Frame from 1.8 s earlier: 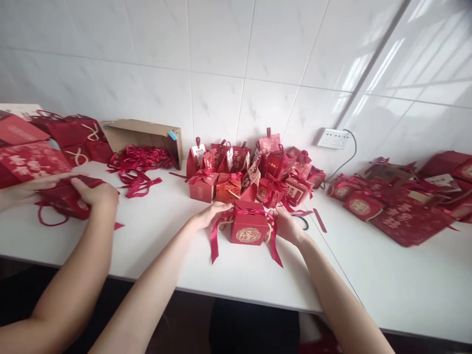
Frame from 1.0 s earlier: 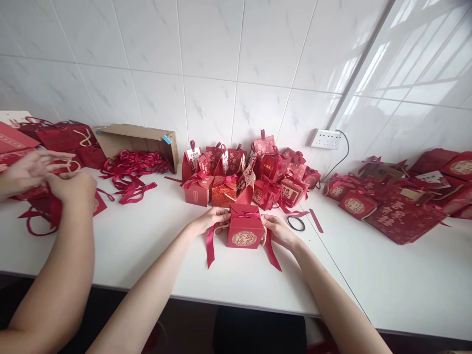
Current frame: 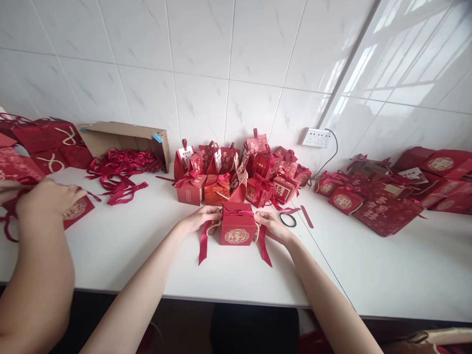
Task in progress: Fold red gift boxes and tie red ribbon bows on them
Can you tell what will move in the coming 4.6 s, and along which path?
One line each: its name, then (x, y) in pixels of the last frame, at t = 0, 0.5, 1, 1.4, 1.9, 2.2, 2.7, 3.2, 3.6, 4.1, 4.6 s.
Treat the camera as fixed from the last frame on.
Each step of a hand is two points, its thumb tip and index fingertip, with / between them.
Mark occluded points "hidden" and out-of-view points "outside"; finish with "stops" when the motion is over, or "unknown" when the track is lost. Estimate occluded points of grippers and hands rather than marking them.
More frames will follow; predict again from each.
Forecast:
left hand: (224, 215)/(218, 221) (220, 214)/(213, 218) (227, 217)/(220, 222) (226, 215)/(220, 219) (217, 207)/(208, 211) (216, 208)/(207, 211) (188, 187)/(183, 197) (206, 189)/(205, 207) (227, 212)/(220, 219) (223, 208)/(221, 218) (225, 214)/(219, 222)
right hand: (253, 215)/(257, 223) (258, 216)/(262, 223) (251, 219)/(253, 227) (254, 221)/(257, 226) (270, 206)/(276, 216) (271, 204)/(277, 215) (300, 196)/(301, 205) (279, 201)/(287, 210) (258, 213)/(259, 221) (257, 216)/(259, 224) unknown

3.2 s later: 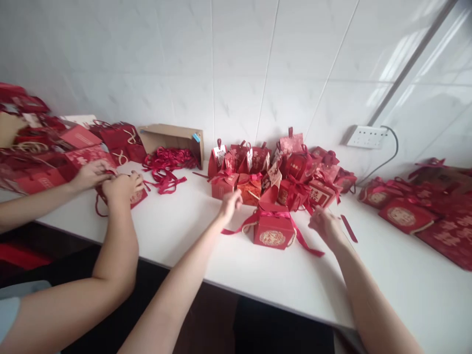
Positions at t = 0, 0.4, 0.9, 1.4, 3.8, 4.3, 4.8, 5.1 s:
left hand: (240, 186)/(238, 203) (260, 210)/(252, 216) (256, 206)/(253, 215) (258, 212)/(251, 219) (122, 163)/(127, 171) (104, 159)/(130, 176) unknown
right hand: (317, 205)/(325, 216) (293, 215)/(292, 224) (291, 218)/(292, 227) unknown

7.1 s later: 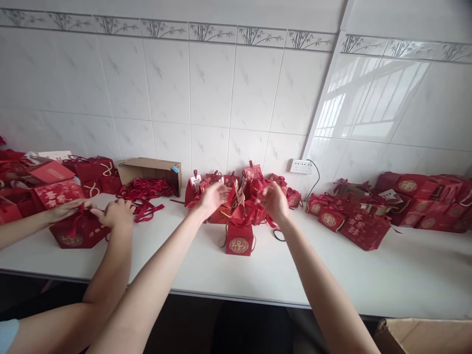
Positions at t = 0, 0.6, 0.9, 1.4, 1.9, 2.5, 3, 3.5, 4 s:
red gift box with gold emblem and red ribbon: (239, 238) (239, 255) (236, 262) (241, 267) stops
left hand: (223, 181)/(224, 190) (237, 242)/(226, 247) (176, 204)/(173, 210) (232, 253)/(224, 256) (231, 252)/(233, 253) (243, 239)/(242, 244) (240, 236)/(240, 237) (240, 241)/(240, 240) (233, 245)/(236, 244)
right hand: (273, 179)/(266, 195) (252, 237)/(256, 246) (258, 254)/(263, 268) (244, 242)/(244, 253) (244, 244)/(239, 250) (243, 248)/(242, 242) (241, 247)/(248, 243) (241, 247)/(250, 249) (242, 248)/(250, 251)

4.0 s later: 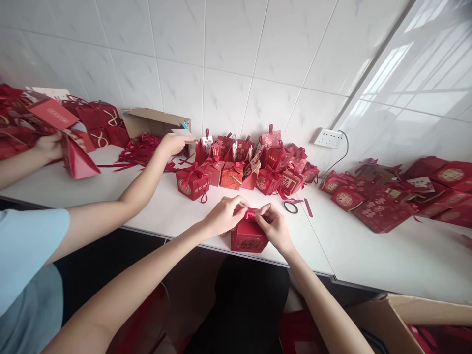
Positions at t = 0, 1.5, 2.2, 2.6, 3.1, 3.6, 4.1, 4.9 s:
left hand: (245, 210)/(247, 210) (253, 228)/(256, 216) (251, 217)/(251, 215) (245, 216)/(249, 213) (246, 215)/(246, 215) (245, 214)/(243, 214) (249, 212)/(245, 213) (256, 214)/(250, 214)
right hand: (254, 214)/(262, 217) (252, 220)/(254, 221) (254, 216)/(254, 216) (255, 215)/(255, 216) (255, 217)/(254, 217) (257, 215)/(255, 216) (259, 215)/(256, 215) (259, 224)/(258, 223)

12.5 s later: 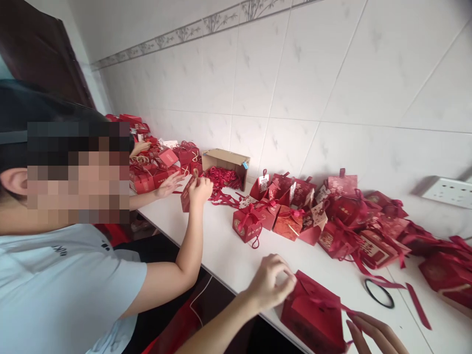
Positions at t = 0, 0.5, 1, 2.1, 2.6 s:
red gift box with gold emblem and red ribbon: (313, 313) (314, 313) (313, 314) (314, 326) (316, 319)
left hand: (295, 278)/(293, 284) (293, 279)/(294, 278) (305, 296)/(294, 290) (300, 301)/(286, 303) (302, 297)/(289, 298)

